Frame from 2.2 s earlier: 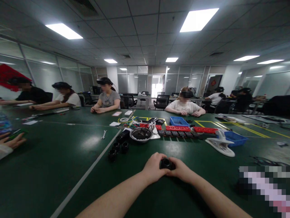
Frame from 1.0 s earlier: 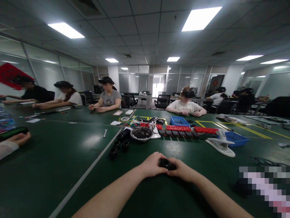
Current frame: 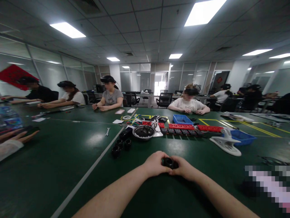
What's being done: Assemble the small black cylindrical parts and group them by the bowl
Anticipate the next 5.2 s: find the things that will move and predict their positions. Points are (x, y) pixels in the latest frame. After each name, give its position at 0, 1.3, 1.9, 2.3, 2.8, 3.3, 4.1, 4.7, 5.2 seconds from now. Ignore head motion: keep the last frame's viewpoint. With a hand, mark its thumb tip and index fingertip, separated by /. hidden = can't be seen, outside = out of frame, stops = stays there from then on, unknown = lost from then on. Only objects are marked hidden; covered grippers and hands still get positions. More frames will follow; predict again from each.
right hand: (169, 173)/(168, 165) (172, 176)/(166, 164) (167, 173)/(165, 158) (172, 174)/(167, 164) (168, 173)/(165, 161) (168, 173)/(169, 165) (170, 174)/(168, 165) (173, 174)/(168, 166) (165, 171)/(168, 163)

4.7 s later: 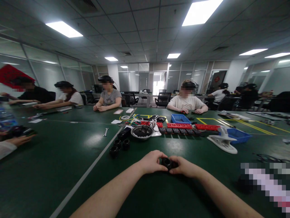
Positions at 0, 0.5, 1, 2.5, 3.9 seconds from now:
left hand: (168, 171)/(167, 159) (168, 168)/(165, 158) (168, 172)/(167, 160) (158, 155)/(151, 145) (191, 190)/(188, 167)
right hand: (171, 173)/(166, 165) (163, 170)/(166, 162) (170, 173)/(167, 165) (178, 151)/(174, 147) (177, 177)/(166, 155)

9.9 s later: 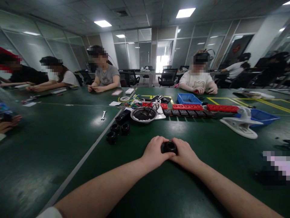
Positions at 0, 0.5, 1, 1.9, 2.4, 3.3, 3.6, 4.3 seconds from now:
right hand: (168, 154)/(169, 147) (169, 157)/(170, 150) (174, 158)/(168, 149) (167, 155)/(172, 148) (170, 156)/(169, 149) (168, 154)/(172, 148) (171, 158)/(167, 148) (172, 159)/(169, 151)

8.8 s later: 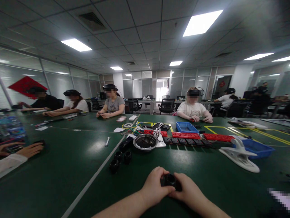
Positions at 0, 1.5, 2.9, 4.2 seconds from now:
right hand: (172, 193)/(172, 185) (172, 192)/(172, 182) (175, 197)/(171, 185) (172, 193)/(167, 180)

